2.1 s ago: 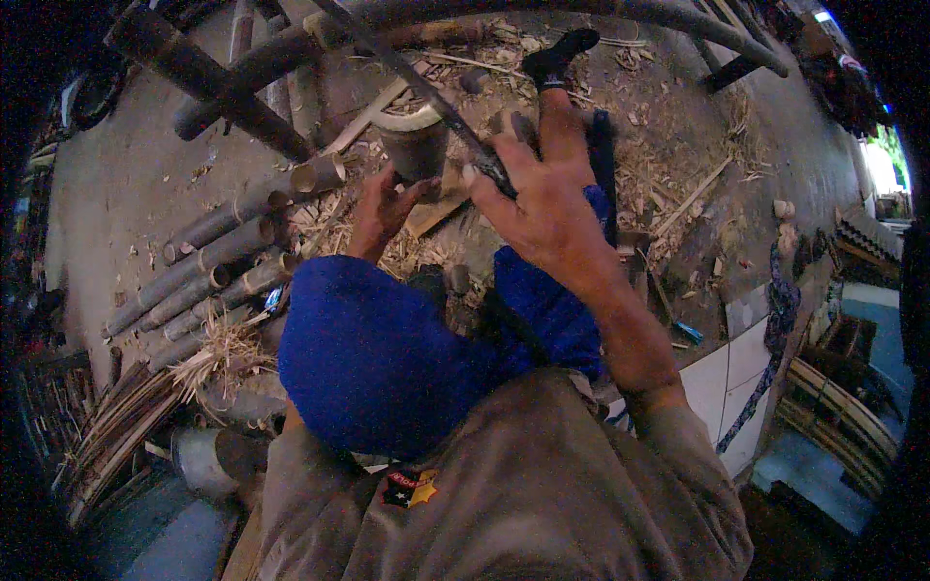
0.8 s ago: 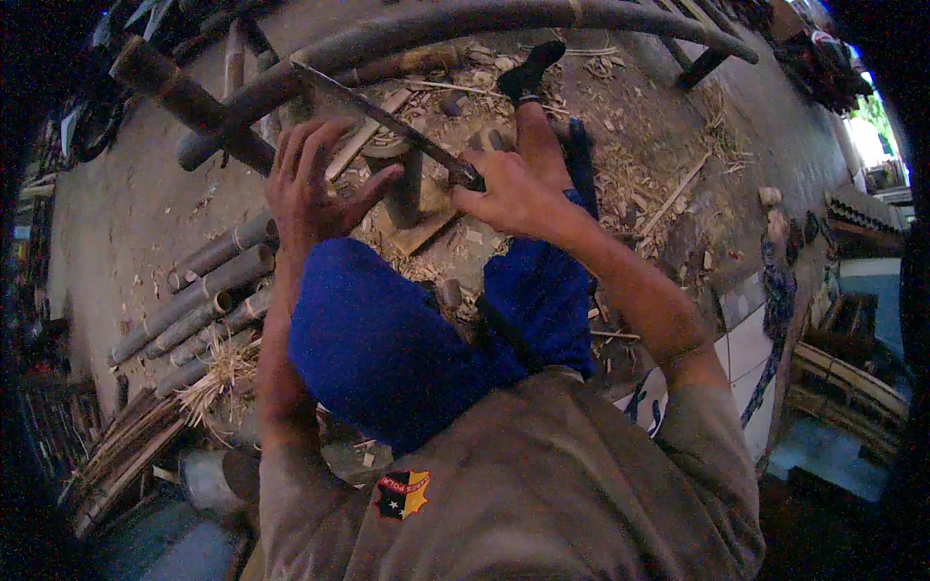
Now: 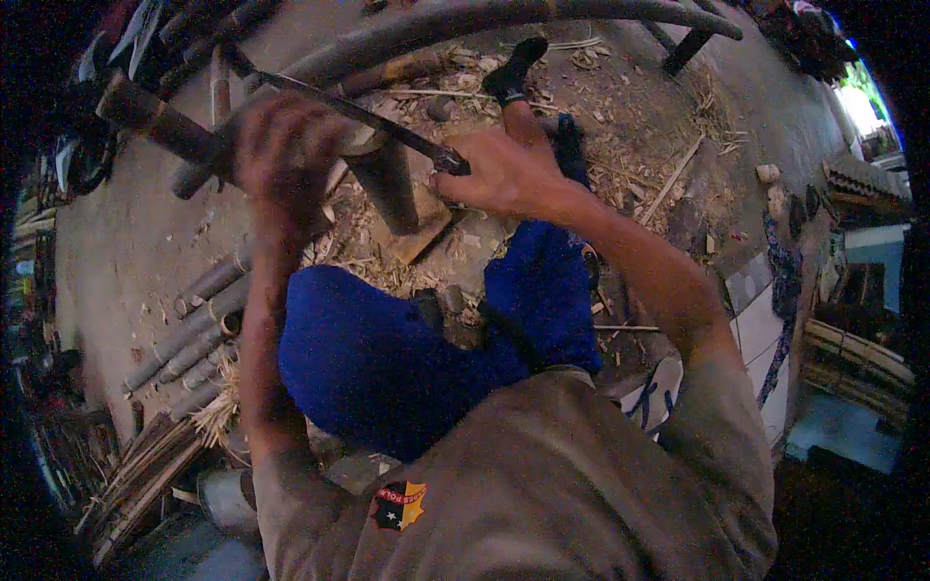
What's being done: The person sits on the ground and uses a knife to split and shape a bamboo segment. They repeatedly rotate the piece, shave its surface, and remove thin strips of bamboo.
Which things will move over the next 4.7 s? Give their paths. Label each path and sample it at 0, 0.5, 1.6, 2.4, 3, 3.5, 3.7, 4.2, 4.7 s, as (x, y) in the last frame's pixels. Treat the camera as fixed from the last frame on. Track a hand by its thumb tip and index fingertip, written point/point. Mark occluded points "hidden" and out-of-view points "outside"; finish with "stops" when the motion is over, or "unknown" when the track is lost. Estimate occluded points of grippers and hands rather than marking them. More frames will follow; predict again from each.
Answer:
long knife with dark handle: (371, 119) (414, 177) (451, 128) (450, 181) (325, 132) (311, 151) (311, 150) (318, 144) (330, 149)
dark bamboo segment: (381, 177) (395, 180) (341, 181) (329, 191) (353, 180) (354, 181) (356, 181) (360, 174) (361, 173)
left hand: (324, 116)/(312, 103) (360, 99)/(351, 85) (310, 155)/(303, 147) (284, 176)/(272, 164) (343, 171)/(336, 160) (338, 177)/(334, 168) (338, 181)/(333, 170) (343, 177)/(334, 164) (346, 178)/(332, 161)
right hand: (434, 177)/(451, 167) (455, 218)/(455, 189) (468, 173)/(478, 168) (464, 220)/(475, 219) (385, 209)/(397, 184) (385, 221)/(393, 189) stops

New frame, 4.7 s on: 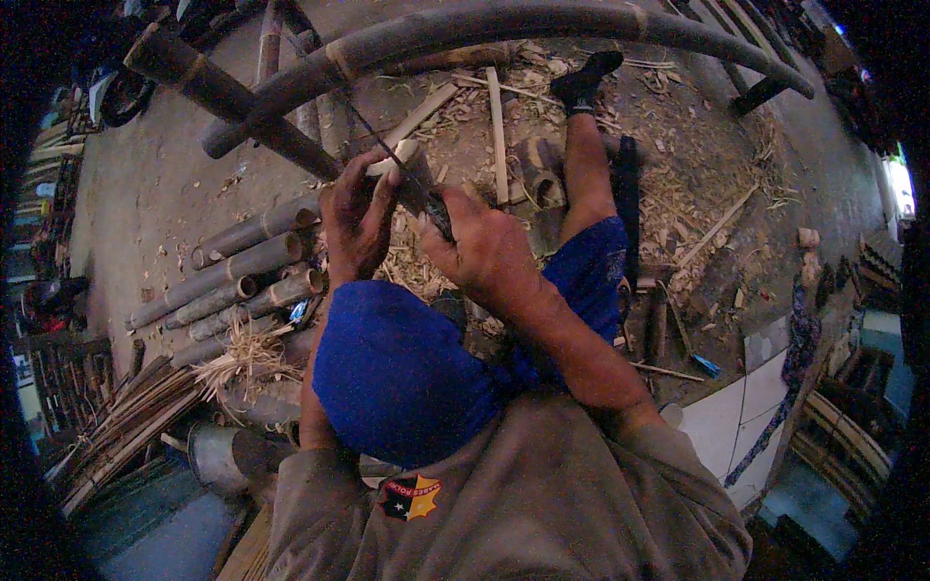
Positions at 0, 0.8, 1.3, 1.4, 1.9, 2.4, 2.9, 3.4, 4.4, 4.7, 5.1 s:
long knife with dark handle: (381, 142) (448, 137) (472, 160) (416, 145) (447, 168) (453, 96) (537, 96) (473, 240) (372, 174) (348, 178) (354, 169)
dark bamboo segment: (411, 174) (432, 169) (438, 160) (437, 189) (455, 215) (463, 185) (440, 198) (383, 202) (402, 211) (400, 204) (407, 201)
bamboo slat with dark back: hidden hidden hidden hidden hidden hidden (499, 167) (463, 148) stops
left hand: (393, 177)/(381, 154) (447, 205)/(442, 177) (440, 197)/(431, 178) (434, 215)/(430, 199) (452, 240)/(425, 197) (463, 158)/(456, 126) (436, 156)/(421, 138) (337, 170)/(332, 158) (376, 208)/(377, 196) stops
right hand: (428, 230)/(445, 197) (458, 239)/(479, 204) (492, 241)/(495, 205) (477, 239)/(485, 207) (504, 262)/(514, 235) (514, 177)/(524, 149) (560, 146)/(564, 108) (495, 286)/(505, 293) (425, 260)/(442, 235) stops

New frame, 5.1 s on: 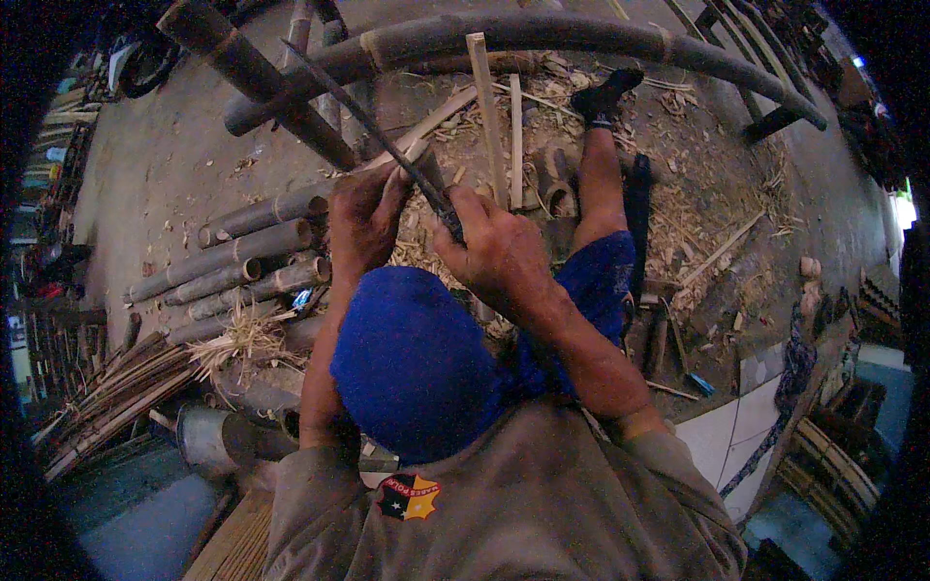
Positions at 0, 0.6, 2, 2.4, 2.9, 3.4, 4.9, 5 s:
long knife with dark handle: (378, 135) (413, 123) (451, 223) (444, 213) (451, 220) (437, 251) (428, 248) (443, 254)
dark bamboo segment: (424, 171) (442, 175) (453, 216) (447, 196) (454, 177) (432, 199) (388, 198) (389, 196)
thin bamboo strip: hidden hidden hidden hidden hidden (418, 211) (368, 228) (369, 227)
left hand: (397, 177)/(400, 170) (451, 194)/(446, 181) (419, 113)/(415, 107) (412, 92)/(404, 66) (428, 157)/(428, 141) (416, 174)/(416, 151) (390, 192)/(388, 181) (392, 192)/(389, 181)
right hand: (440, 227)/(456, 199) (456, 220)/(474, 200) (486, 282)/(504, 268) (484, 273)/(497, 252) (478, 267)/(491, 255) (460, 278)/(469, 261) (445, 278)/(454, 263) (446, 279)/(455, 264)

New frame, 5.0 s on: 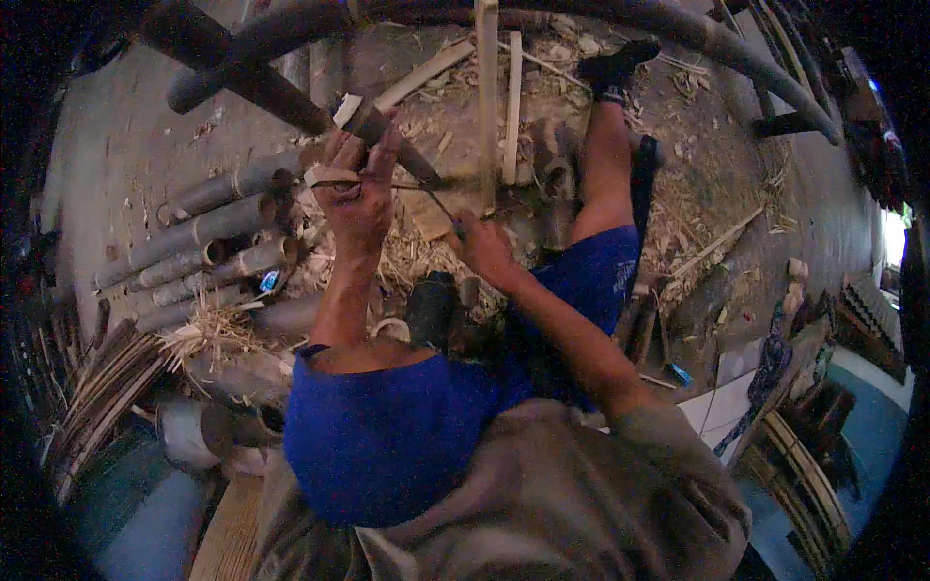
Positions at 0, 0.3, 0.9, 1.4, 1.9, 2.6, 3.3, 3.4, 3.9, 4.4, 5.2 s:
long knife with dark handle: (440, 208) (453, 198) (529, 167) (425, 230) (460, 199) (341, 180) (345, 173) (320, 172) (455, 196) (457, 193) (349, 162)
dark bamboo segment: (385, 138) (321, 167) (232, 217) (269, 186) (352, 157) (395, 193) (371, 181) (374, 187) (370, 185) (363, 179) (375, 184)
thin bamboo strip: (356, 180) (327, 192) (342, 194) hidden hidden hidden hidden hidden hidden hidden hidden
left hand: (389, 133)/(385, 118) (239, 171)/(240, 154) (153, 223)/(153, 206) (170, 175)/(198, 152) (243, 119)/(270, 116) (295, 177)/(329, 194) (290, 170)/(294, 188) (268, 173)/(295, 183) (253, 163)/(286, 177) (227, 182)/(271, 166) (322, 164)/(299, 153)
right hand: (445, 238)/(454, 219) (468, 240)/(483, 240) (521, 209)/(524, 229) (446, 279)/(458, 267) (479, 262)/(490, 251) (402, 265)/(415, 232) (401, 254)/(413, 227) (408, 252)/(418, 230) (458, 233)/(473, 220) (470, 235)/(486, 231) (414, 261)/(424, 240)

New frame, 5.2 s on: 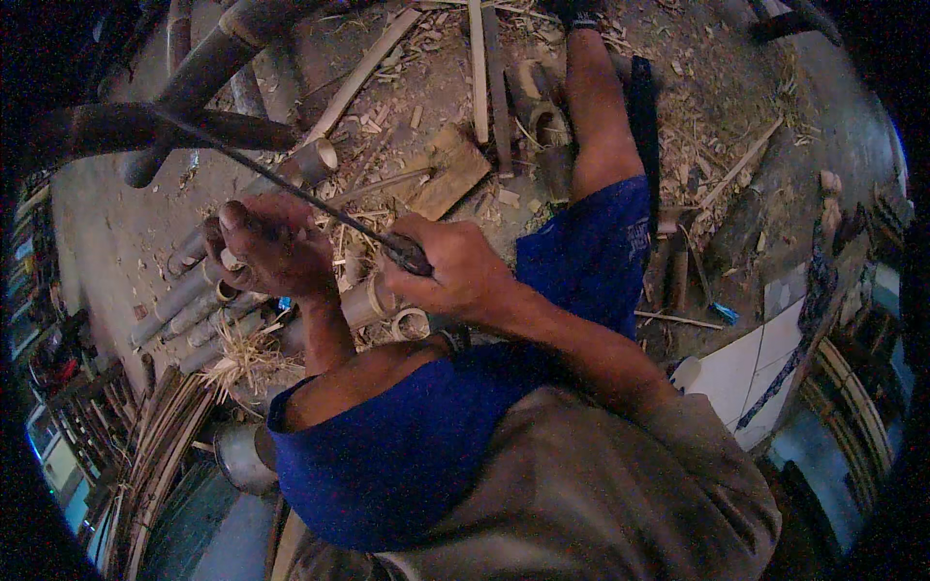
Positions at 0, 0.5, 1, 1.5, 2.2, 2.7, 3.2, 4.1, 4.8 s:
long knife with dark handle: (298, 192) (342, 208) (444, 180) (414, 191) (281, 201) (437, 180) (291, 192) (338, 195) (422, 163)
dark bamboo segment: (331, 203) (331, 214) (320, 210) (322, 212) (334, 205) (316, 212) (322, 201) (312, 216) (320, 197)
left hand: (275, 201)/(245, 204) (257, 229)/(215, 231) (238, 223)/(229, 221) (257, 215)/(229, 222) (238, 202)/(250, 195) (245, 206)/(248, 195) (226, 201)/(229, 194) (235, 224)/(239, 220) (262, 183)/(285, 178)
right hand: (392, 270)/(401, 243) (399, 258)/(416, 237) (458, 220)/(475, 210) (439, 237)/(454, 218) (377, 275)/(385, 240) (463, 224)/(476, 202) (375, 273)/(383, 236) (413, 250)/(422, 224) (454, 222)/(466, 205)

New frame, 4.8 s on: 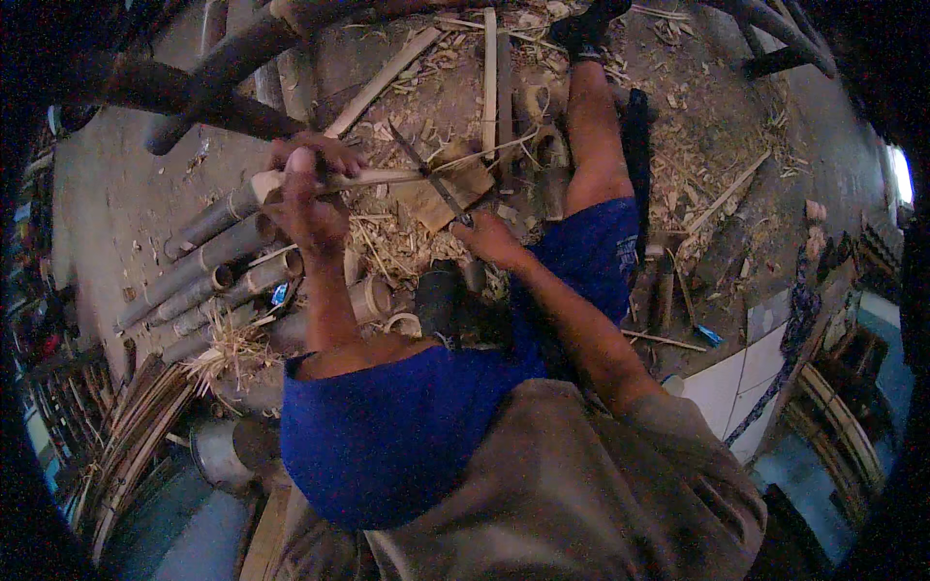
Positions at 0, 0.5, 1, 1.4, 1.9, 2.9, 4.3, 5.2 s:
long knife with dark handle: (430, 174) (435, 175) (435, 177) (440, 184) (439, 176) (440, 197) (426, 148) (465, 164)
dark bamboo segment: (349, 179) (352, 182) (351, 204) (350, 202) (344, 202) (337, 205) (331, 192) (343, 235)
left hand: (299, 156)/(317, 158) (296, 159)/(311, 179) (288, 197)/(318, 214) (289, 189)/(314, 209) (272, 195)/(302, 212) (252, 205)/(292, 212) (253, 190)/(276, 196) (269, 266)/(301, 226)
right hand: (455, 233)/(467, 218) (465, 228)/(481, 216) (463, 228)/(475, 211) (459, 223)/(473, 214) (470, 223)/(479, 209) (467, 236)/(487, 221) (454, 221)/(467, 206) (474, 221)/(487, 231)

